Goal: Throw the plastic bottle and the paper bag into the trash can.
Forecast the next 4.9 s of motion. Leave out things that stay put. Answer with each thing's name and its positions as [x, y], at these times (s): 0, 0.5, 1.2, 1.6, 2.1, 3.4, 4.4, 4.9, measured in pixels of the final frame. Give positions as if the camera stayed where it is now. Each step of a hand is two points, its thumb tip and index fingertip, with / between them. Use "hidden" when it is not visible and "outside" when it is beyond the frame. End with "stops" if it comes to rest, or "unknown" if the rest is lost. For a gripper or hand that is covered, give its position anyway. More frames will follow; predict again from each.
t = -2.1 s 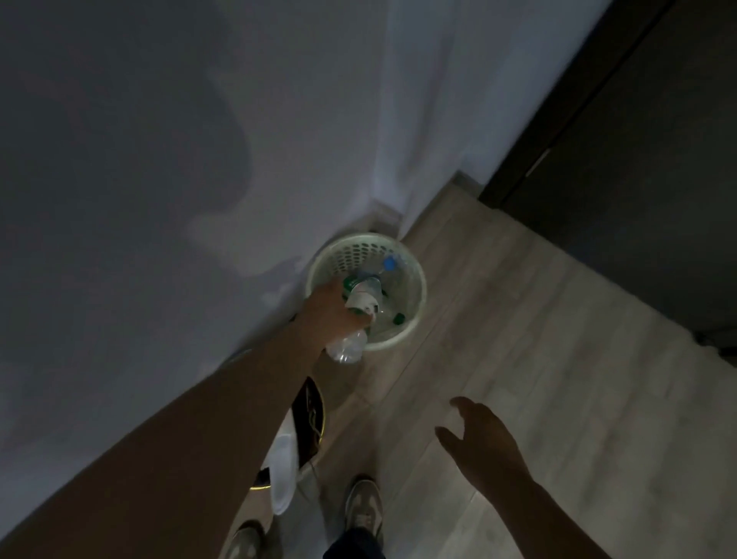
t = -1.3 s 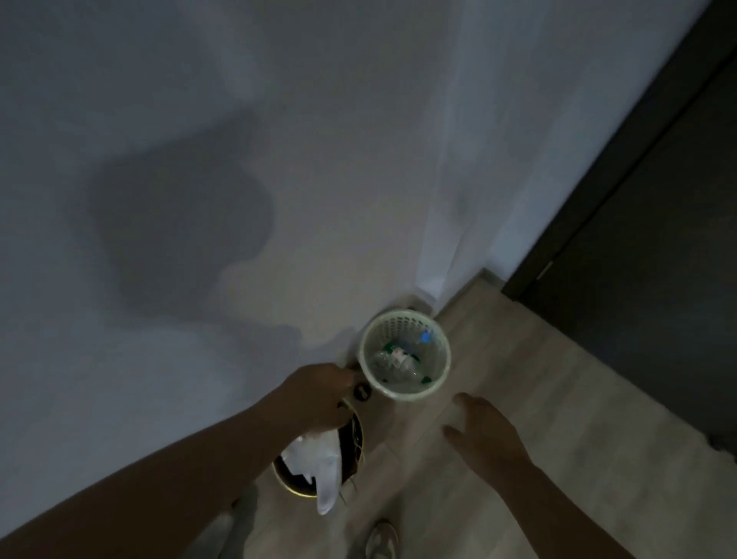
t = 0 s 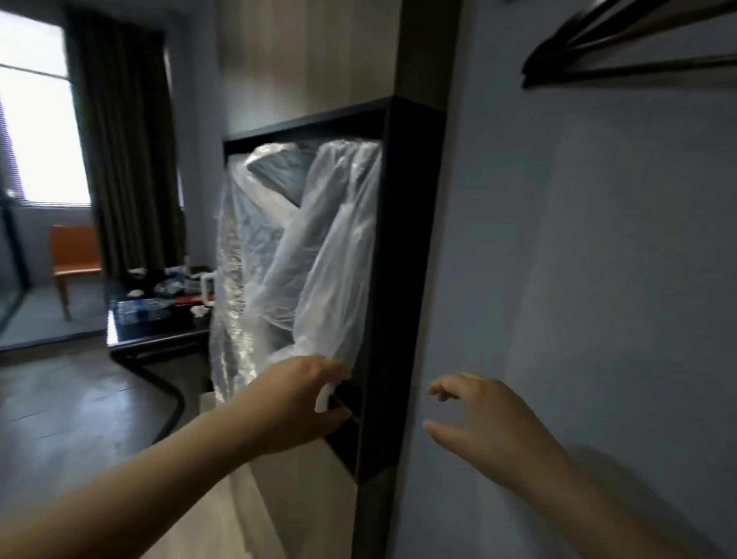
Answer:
left hand: [350, 410]/[358, 370] [177, 380]/[183, 346] outside outside outside [35, 257]/[44, 252] [100, 264]/[110, 262] [141, 273]/[150, 273]
right hand: [419, 419]/[420, 385] [252, 369]/[252, 341] [35, 323]/[48, 300] [17, 305]/[26, 290] outside [68, 259]/[77, 256] [121, 269]/[131, 268] [159, 278]/[168, 279]

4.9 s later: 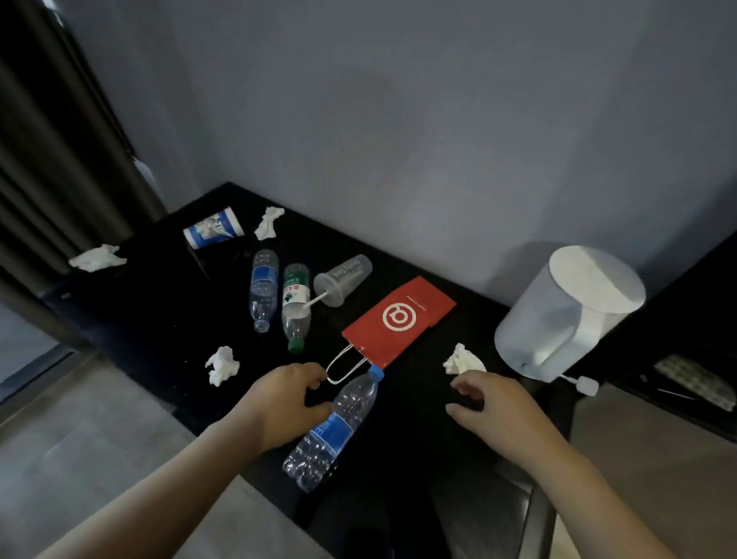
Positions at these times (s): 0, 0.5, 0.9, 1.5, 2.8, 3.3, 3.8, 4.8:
clear plastic bottle with blue cap and label: [335, 429] [336, 428] [338, 435] [323, 412] [279, 347] [277, 329] [275, 328] [445, 381]
red paper bag with white handles: [398, 319] [398, 319] [398, 319] [398, 319] [394, 317] [398, 343] [395, 346] [616, 507]
crumpled white tissue: [463, 361] [463, 361] [463, 361] [459, 359] [413, 313] [413, 331] [404, 336] [652, 512]
left hand: [336, 402]/[333, 371] [354, 402]/[345, 390] [362, 423]/[347, 397] [343, 400]/[332, 383] [292, 330]/[284, 320] [284, 317]/[278, 303] [283, 316]/[279, 299] [459, 402]/[460, 367]
right hand: [444, 406]/[445, 382] [442, 404]/[449, 389] [439, 403]/[447, 390] [447, 368]/[465, 349] [359, 304]/[414, 297] [359, 331]/[415, 317] [364, 333]/[415, 316] [554, 472]/outside

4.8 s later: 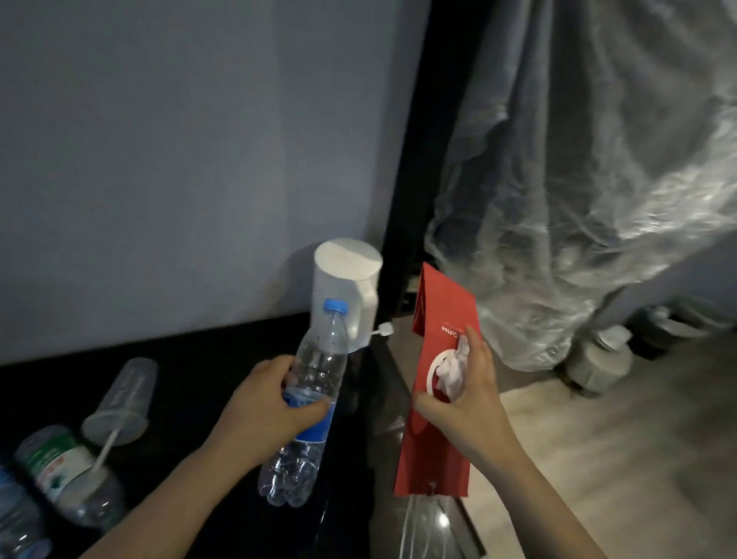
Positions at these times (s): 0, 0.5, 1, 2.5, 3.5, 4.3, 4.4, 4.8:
clear plastic bottle with blue cap and label: [307, 403] [715, 448] outside outside outside outside outside [736, 249]
red paper bag with white handles: [441, 383] outside outside outside outside outside outside outside
crumpled white tissue: [453, 370] outside outside outside outside outside outside outside
left hand: [331, 408]/[313, 383] outside/[718, 413] outside outside outside outside outside outside/[726, 244]
right hand: [409, 394]/[466, 321] outside outside outside outside outside outside outside

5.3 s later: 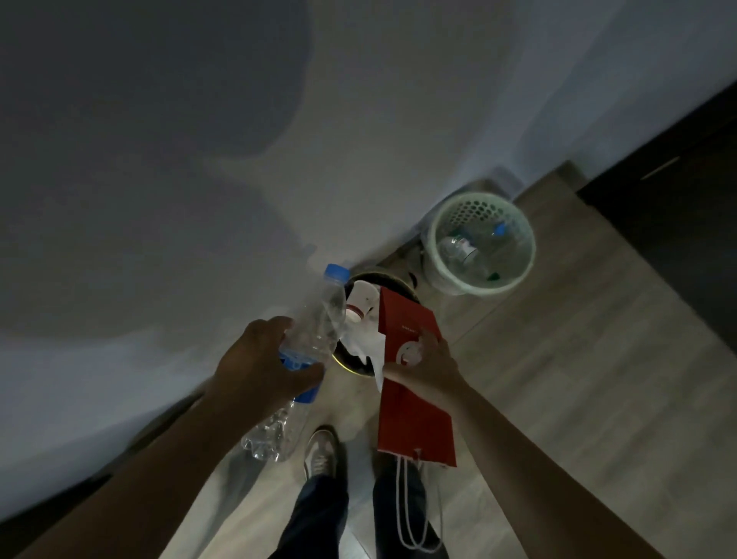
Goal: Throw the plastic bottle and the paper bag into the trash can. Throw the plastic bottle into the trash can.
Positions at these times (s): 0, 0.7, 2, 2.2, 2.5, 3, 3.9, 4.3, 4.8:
clear plastic bottle with blue cap and label: [299, 365] [328, 338] [340, 324] [347, 320] [377, 306] [479, 238] [589, 239] [589, 239] hidden
red paper bag with white handles: [412, 377] [395, 338] [393, 343] [395, 339] [399, 341] [399, 341] [399, 341] hidden hidden
crumpled white tissue: [411, 354] [396, 321] [401, 321] [402, 321] [408, 321] [408, 321] [408, 321] hidden hidden
left hand: [323, 368]/[294, 317] [344, 343]/[324, 318] [354, 330]/[337, 302] [362, 325]/[343, 295] [393, 309]/[375, 283] [496, 248]/[474, 226] [518, 254]/[511, 222] unknown
right hand: [378, 367]/[420, 323] [377, 321]/[399, 301] [378, 313]/[393, 305] [389, 314]/[404, 301] [433, 316]/[433, 313] [512, 330]/[511, 320] [611, 302]/[612, 280] unknown

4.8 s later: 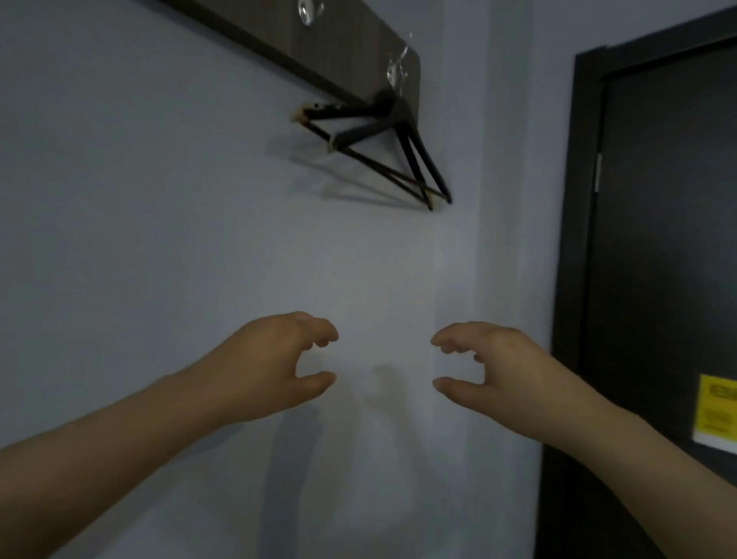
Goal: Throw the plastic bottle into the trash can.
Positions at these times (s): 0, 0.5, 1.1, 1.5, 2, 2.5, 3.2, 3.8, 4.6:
left hand: [338, 373]/[345, 333] [262, 381]/[252, 325] unknown
right hand: [431, 380]/[424, 333] [378, 350]/[361, 305] unknown

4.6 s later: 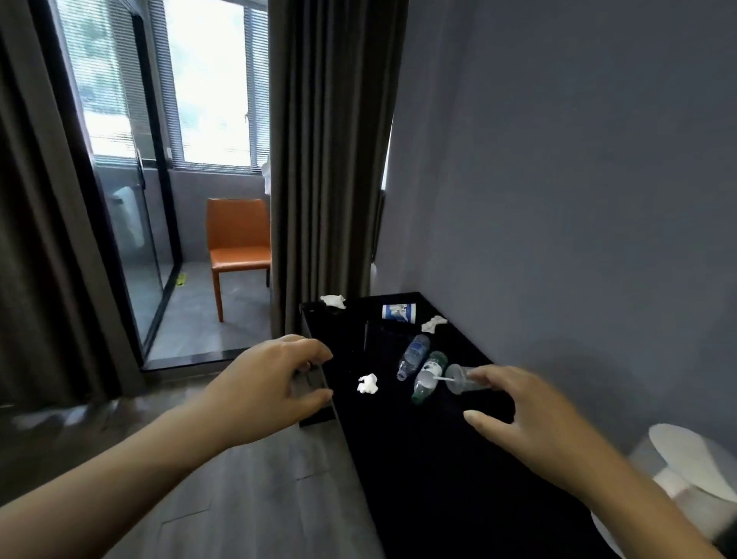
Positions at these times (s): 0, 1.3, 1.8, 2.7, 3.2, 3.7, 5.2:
capless clear bottle with blue label: [413, 356] [413, 356] [413, 356] [413, 356] [397, 349] [389, 323] [316, 495]
clear plastic bottle with green and white label: [430, 376] [430, 376] [430, 376] [428, 376] [423, 371] [415, 339] outside
left hand: [337, 393]/[341, 355] [392, 321]/[398, 315] [387, 323]/[395, 320] [421, 360]/[411, 343] [403, 353]/[400, 344] [394, 323]/[394, 319] [269, 484]/[330, 508]
right hand: [462, 416]/[458, 374] [437, 351]/[446, 344] [417, 352]/[432, 350] [419, 379]/[433, 388] [404, 371]/[419, 380] [398, 340]/[405, 345] outside

